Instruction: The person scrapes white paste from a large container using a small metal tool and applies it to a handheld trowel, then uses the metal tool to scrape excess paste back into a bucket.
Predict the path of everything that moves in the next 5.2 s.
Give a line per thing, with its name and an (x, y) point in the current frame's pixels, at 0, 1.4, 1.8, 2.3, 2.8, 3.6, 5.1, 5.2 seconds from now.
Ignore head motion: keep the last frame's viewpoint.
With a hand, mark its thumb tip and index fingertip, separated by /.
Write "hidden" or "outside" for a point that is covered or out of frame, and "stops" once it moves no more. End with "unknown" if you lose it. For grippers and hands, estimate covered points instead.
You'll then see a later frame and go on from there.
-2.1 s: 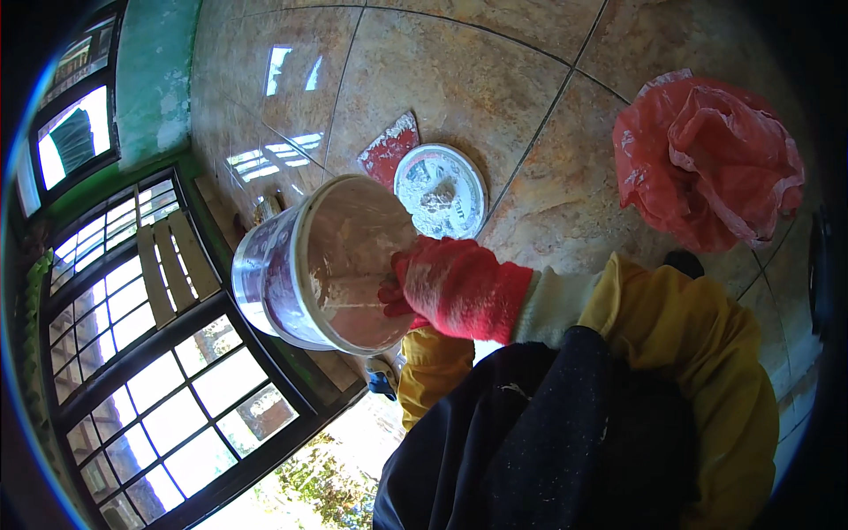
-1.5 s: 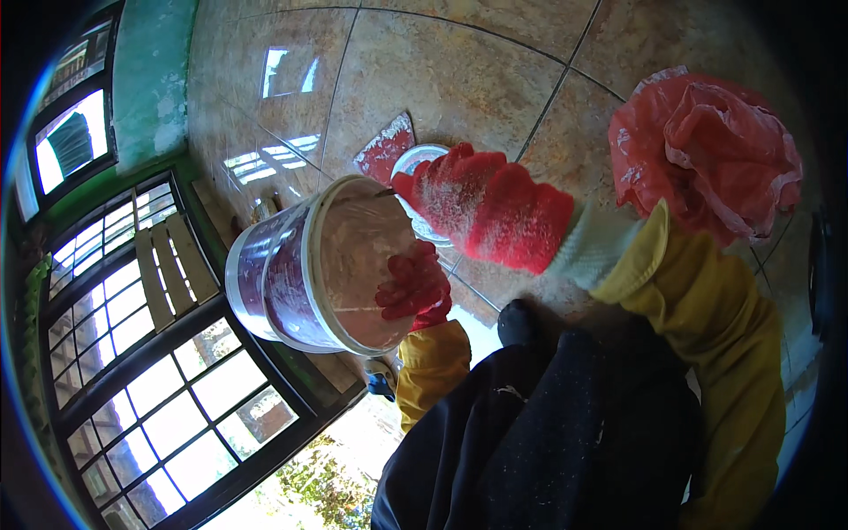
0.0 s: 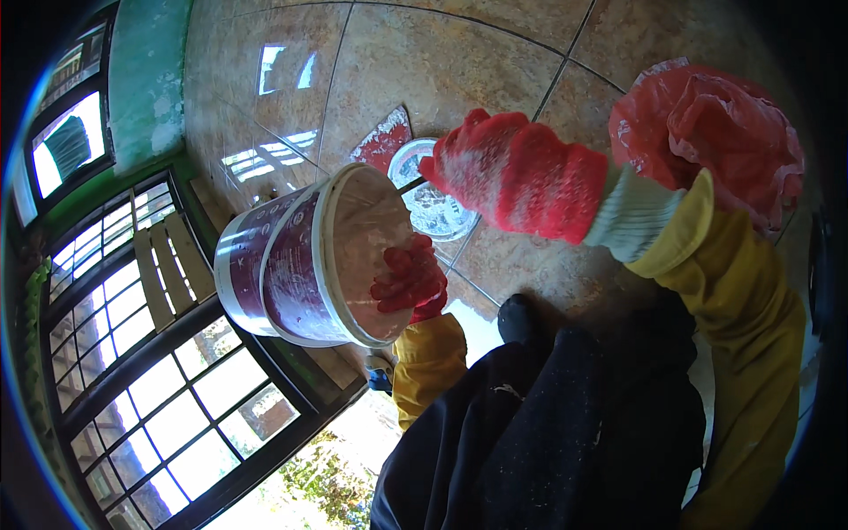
white and maroon plastic bucket: (318, 258) (316, 254) (318, 257) (319, 246) (313, 242) (317, 238) (313, 243) (317, 237)
thin metal knife: (409, 187) (366, 202) (384, 175) (416, 154) (430, 145) (444, 148) (434, 152) (445, 150)
left hand: (395, 246)/(417, 241) (385, 251)/(409, 240) (385, 245)/(405, 248) (394, 244)/(405, 242) (377, 246)/(417, 233) (381, 245)/(416, 229) (374, 253)/(398, 238) (376, 250)/(393, 235)
right hand: (458, 171)/(440, 157) (437, 177)/(424, 168) (446, 150)/(434, 141) (497, 124)/(462, 111) (504, 90)/(467, 80) (528, 76)/(489, 67) (527, 79)/(493, 69) (532, 81)/(498, 70)

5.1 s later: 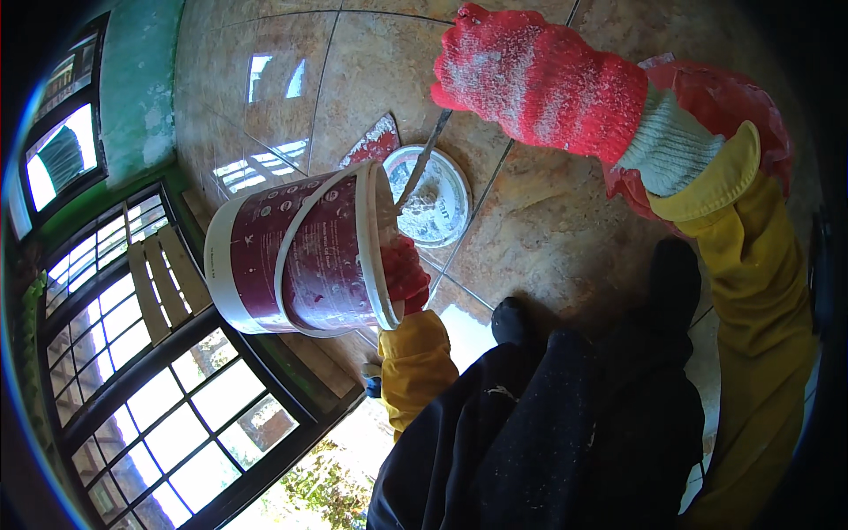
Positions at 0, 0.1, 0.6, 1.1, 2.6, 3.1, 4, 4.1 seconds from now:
white and maroon plastic bucket: (305, 250) (308, 244) (313, 265) (331, 277) (373, 256) (375, 257) (355, 287) (346, 288)
thin metal knife: (424, 156) (435, 154) (435, 159) (462, 167) (419, 205) (389, 237) (366, 246) (363, 245)
left hand: (366, 260)/(389, 244) (369, 256)/(385, 241) (391, 248)/(382, 261) (411, 253)/(413, 252) (425, 235)/(422, 241) (433, 247)/(419, 252) (377, 312)/(364, 306) (356, 325)/(344, 326)
right hand: (517, 81)/(482, 71) (521, 82)/(487, 72) (518, 117)/(495, 108) (525, 152)/(521, 146) (484, 189)/(450, 179) (426, 234)/(398, 224) (375, 238)/(386, 221) (370, 240)/(380, 222)

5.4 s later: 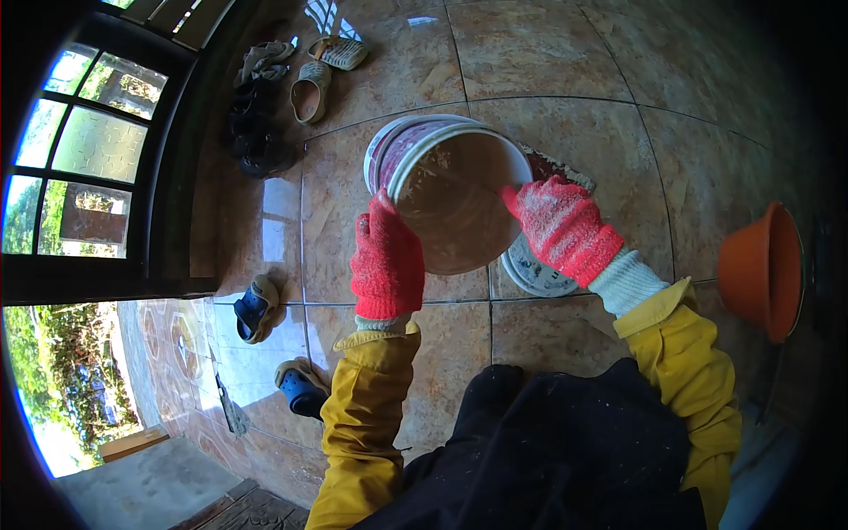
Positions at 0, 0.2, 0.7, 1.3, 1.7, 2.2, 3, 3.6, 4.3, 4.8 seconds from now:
thin metal knife: (480, 185) (481, 196) (481, 185) (483, 210) (490, 212) (481, 196) (476, 202) (470, 197) (467, 207) (484, 194)
left hand: (393, 212)/(383, 194) (388, 217)/(379, 194) (395, 212)/(386, 190) (395, 214)/(387, 188) (400, 216)/(391, 190) (401, 214)/(393, 188) (402, 215)/(392, 187) (405, 210)/(396, 188) (410, 211)/(403, 182) (402, 194)/(393, 172)
right hand: (531, 215)/(513, 192) (528, 222)/(513, 202) (527, 215)/(515, 198) (529, 229)/(516, 212) (530, 233)/(520, 219) (528, 223)/(511, 205) (524, 231)/(510, 214) (522, 223)/(504, 204) (519, 229)/(504, 209) (533, 221)/(523, 204)

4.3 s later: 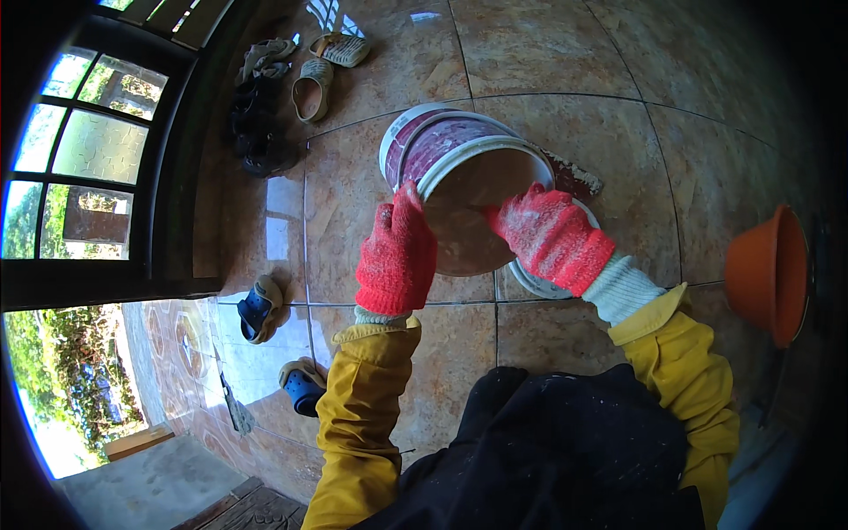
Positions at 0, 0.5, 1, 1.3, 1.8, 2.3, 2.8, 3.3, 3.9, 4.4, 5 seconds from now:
thin metal knife: (472, 208) (489, 195) (495, 173) (495, 171) (497, 198) (502, 190) (494, 186) (499, 191) (498, 196) (510, 206) (528, 174)
left hand: (413, 213)/(405, 183) (404, 196)/(395, 173) (412, 178)/(403, 161) (412, 177)/(402, 161) (410, 179)/(400, 164) (413, 196)/(405, 173) (421, 209)/(413, 180) (421, 206)/(410, 179) (426, 211)/(417, 178) (435, 213)/(427, 184) (431, 218)/(424, 186)
right hand: (525, 230)/(509, 209) (540, 222)/(529, 205) (538, 206)/(529, 194) (538, 206)/(530, 196) (537, 220)/(530, 208) (539, 217)/(536, 208) (542, 222)/(534, 207) (540, 227)/(534, 214) (540, 231)/(534, 218) (543, 234)/(536, 219) (554, 224)/(546, 195)

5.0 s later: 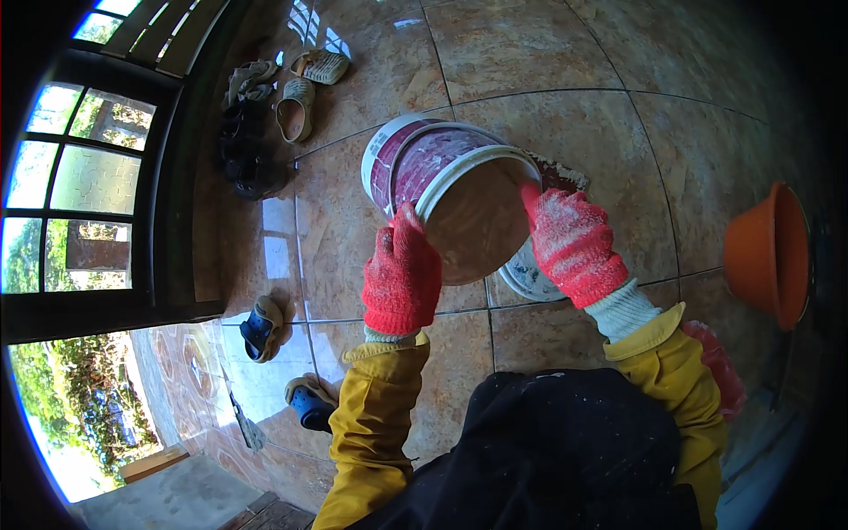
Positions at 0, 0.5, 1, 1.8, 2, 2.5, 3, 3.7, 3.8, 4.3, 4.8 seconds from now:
white and maroon plastic bucket: (450, 196) (453, 198) (434, 205) (497, 144) (505, 132) (503, 121) (508, 120) stops
thin metal knife: (511, 179) (488, 214) (474, 215) (534, 159) (540, 160) (542, 138) (529, 164) (543, 170) (548, 173) (601, 284) (604, 278)
left hand: (415, 233)/(405, 202) (412, 240)/(398, 211) (367, 252)/(354, 241) (436, 185)/(435, 169) (449, 168)/(441, 150) (454, 162)/(440, 145) (462, 163)/(447, 139) (462, 162)/(448, 137) (462, 161)/(448, 136) (450, 148)/(440, 136) (453, 137)/(444, 138)
right hand: (541, 227)/(531, 199) (524, 246)/(521, 236) (508, 250)/(505, 237) (562, 194)/(556, 177) (568, 186)/(562, 172) (568, 186)/(565, 169) (554, 190)/(547, 176) (564, 186)/(556, 176) (570, 190)/(562, 180) (638, 328)/(637, 311) (642, 331)/(637, 311)

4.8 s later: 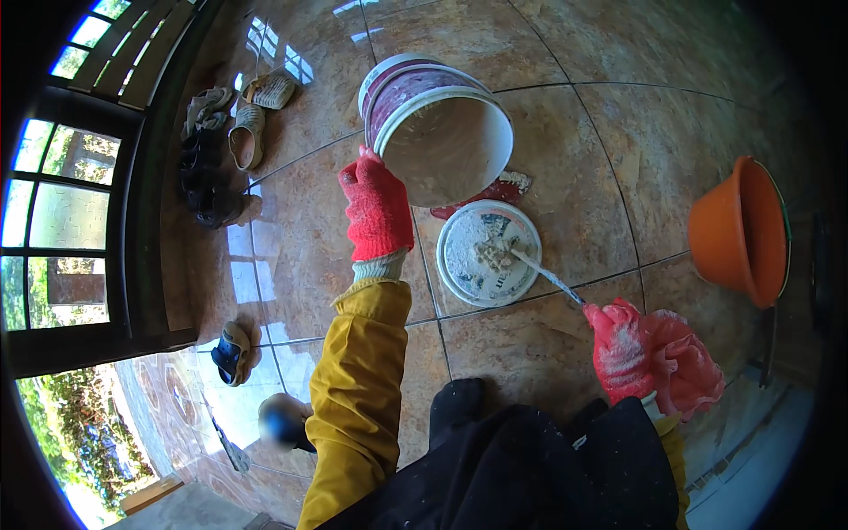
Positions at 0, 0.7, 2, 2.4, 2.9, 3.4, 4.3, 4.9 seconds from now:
white and maroon plastic bucket: (436, 131) (441, 128) (434, 121) (436, 120) (440, 123) (443, 123) (451, 126) (459, 124)
thin metal knife: (553, 278) (562, 286) (465, 139) (473, 150) (468, 152) (452, 172) (487, 200) (510, 201)
left hand: (377, 157)/(373, 158) (379, 156)/(378, 157) (392, 157)/(385, 145) (397, 165)/(389, 146) (400, 164)/(391, 147) (402, 165)/(390, 148) (412, 167)/(402, 143) (420, 167)/(416, 135)
right hand: (599, 327)/(590, 308) (604, 350)/(598, 326) (497, 171)/(495, 162) (498, 174)/(495, 166) (467, 196)/(487, 183) (474, 195)/(471, 193) (510, 229)/(506, 220) (536, 229)/(529, 227)

